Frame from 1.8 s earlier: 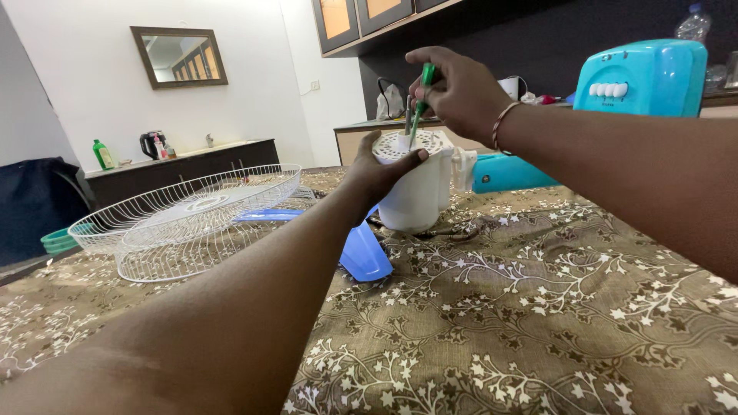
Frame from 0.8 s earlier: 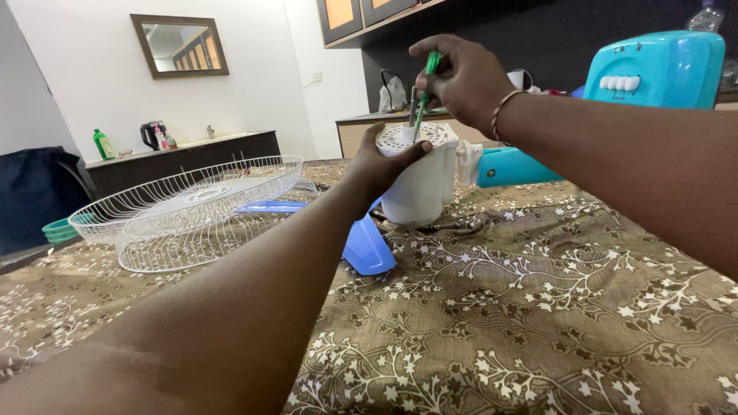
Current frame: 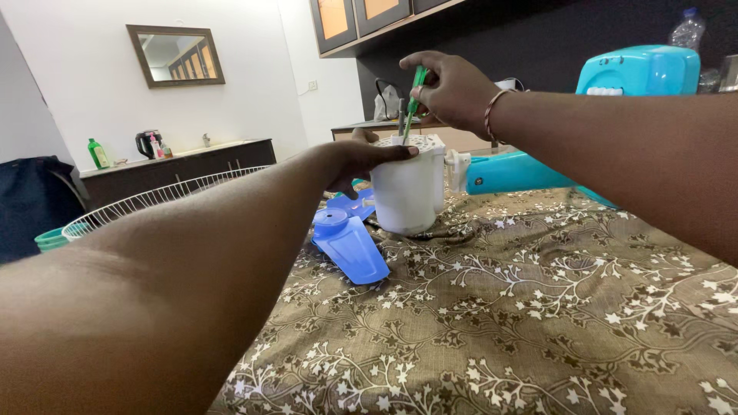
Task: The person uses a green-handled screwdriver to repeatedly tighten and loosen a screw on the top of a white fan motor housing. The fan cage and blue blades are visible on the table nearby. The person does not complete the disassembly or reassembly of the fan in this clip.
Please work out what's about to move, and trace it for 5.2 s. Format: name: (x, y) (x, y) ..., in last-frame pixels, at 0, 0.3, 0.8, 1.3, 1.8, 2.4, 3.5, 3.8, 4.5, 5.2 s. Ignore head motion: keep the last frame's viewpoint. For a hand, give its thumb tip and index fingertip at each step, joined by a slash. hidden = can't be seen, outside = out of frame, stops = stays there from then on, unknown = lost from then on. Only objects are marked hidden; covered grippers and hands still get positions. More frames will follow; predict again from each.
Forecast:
green-handled screwdriver: (414, 101) (410, 102) (409, 101) (406, 101) (410, 100) (409, 100) (397, 95) (396, 95) (405, 99) (410, 102)
right hand: (414, 94)/(401, 67) (392, 107)/(394, 72) (405, 96)/(399, 61) (398, 91)/(390, 54) (407, 91)/(399, 53) (407, 89)/(400, 51) (389, 91)/(385, 53) (387, 94)/(387, 61) (394, 103)/(398, 60) (409, 89)/(400, 55)

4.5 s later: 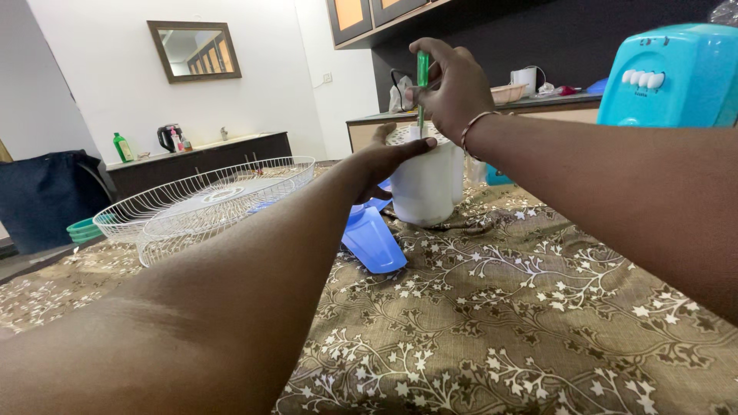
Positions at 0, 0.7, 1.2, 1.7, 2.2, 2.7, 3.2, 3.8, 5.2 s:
green-handled screwdriver: (422, 90) (428, 93) (433, 93) (436, 91) (439, 94) (447, 100) (432, 92) (427, 91) (426, 94)
right hand: (411, 94)/(415, 50) (426, 79)/(418, 45) (430, 77)/(425, 46) (434, 76)/(430, 46) (441, 83)/(431, 50) (447, 86)/(462, 58) (428, 77)/(427, 38) (426, 70)/(429, 43) (421, 76)/(418, 45)

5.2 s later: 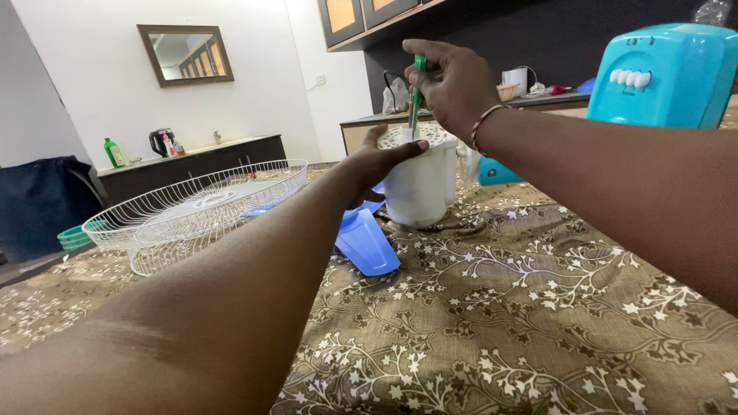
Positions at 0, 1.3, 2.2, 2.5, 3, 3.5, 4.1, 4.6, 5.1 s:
green-handled screwdriver: (416, 95) (421, 94) (452, 104) (452, 113) (446, 122) hidden hidden hidden hidden
left hand: (426, 145)/(381, 129) (429, 148)/(381, 123) (431, 148)/(382, 123) (430, 148)/(383, 123) (432, 148)/(383, 122) (425, 151)/(386, 123) (415, 146)/(402, 137) (417, 154)/(401, 125) (413, 148)/(409, 139)
right hand: (411, 77)/(407, 46) (412, 81)/(414, 55) (451, 84)/(458, 69) (445, 100)/(461, 85) (429, 134)/(426, 115) (433, 149)/(419, 139) (500, 68)/(490, 51) (437, 156)/(447, 129) (427, 154)/(446, 126)

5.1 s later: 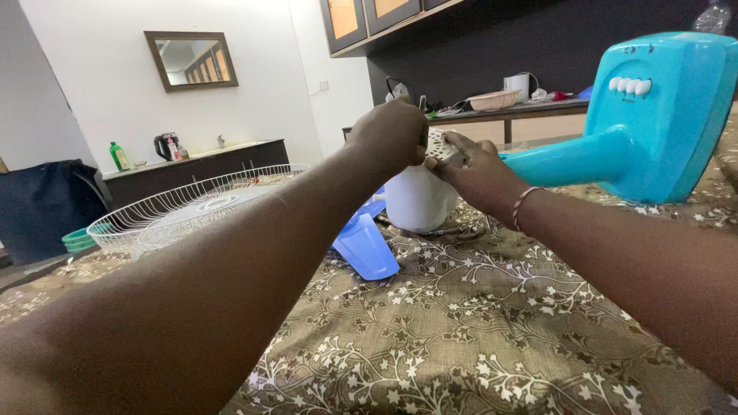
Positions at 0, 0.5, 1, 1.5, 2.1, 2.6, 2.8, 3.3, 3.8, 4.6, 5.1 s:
green-handled screwdriver: hidden hidden hidden hidden hidden hidden hidden hidden (456, 95) (435, 100) (432, 97)
table fan body with white motor housing and teal stand: (420, 188) (421, 188) (420, 188) (422, 189) (420, 186) (426, 188) (431, 188) (442, 189) stops
left hand: (416, 158)/(412, 149) (414, 150)/(415, 143) (415, 150)/(419, 143) (410, 144)/(408, 143) (407, 141)/(407, 140) (410, 143)/(411, 136) (416, 143)/(401, 150) (440, 147)/(418, 149) (446, 145)/(421, 149) (449, 146)/(429, 134) (446, 141)/(444, 139)
right hand: (429, 164)/(449, 137) (423, 158)/(447, 135) (422, 158)/(449, 136) (419, 155)/(444, 136) (424, 180)/(441, 133) (428, 172)/(438, 138) (430, 172)/(439, 135) (486, 92)/(479, 92) (450, 75)/(458, 54) (418, 90)/(431, 62) (417, 90)/(429, 64)

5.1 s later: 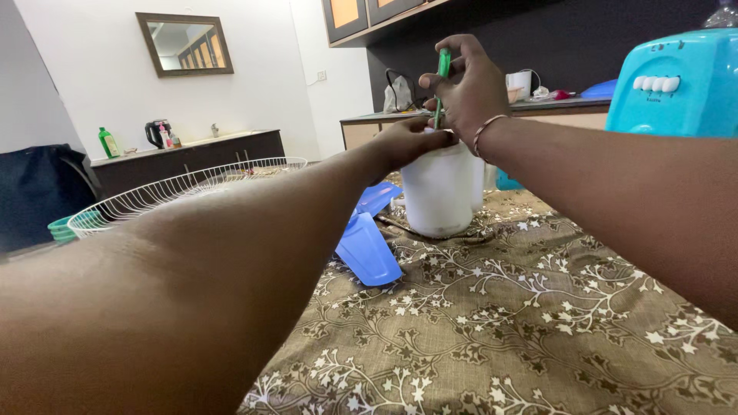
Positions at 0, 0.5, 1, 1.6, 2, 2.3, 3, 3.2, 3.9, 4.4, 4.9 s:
left hand: (453, 137)/(450, 134) (448, 137)/(439, 135) (442, 135)/(430, 131) (460, 140)/(430, 141) (457, 138)/(433, 139) (457, 137)/(432, 140) (456, 137)/(428, 139) (456, 136)/(426, 138) (454, 135)/(425, 135) (455, 137)/(431, 133) (460, 137)/(434, 136)
right hand: (424, 80)/(438, 51) (420, 80)/(435, 49) (437, 85)/(452, 60) (430, 81)/(437, 49) (431, 79)/(438, 49) (421, 80)/(422, 44) (429, 78)/(427, 47) (427, 81)/(426, 48) (418, 86)/(426, 42) (426, 89)/(430, 50) (426, 91)/(433, 54)

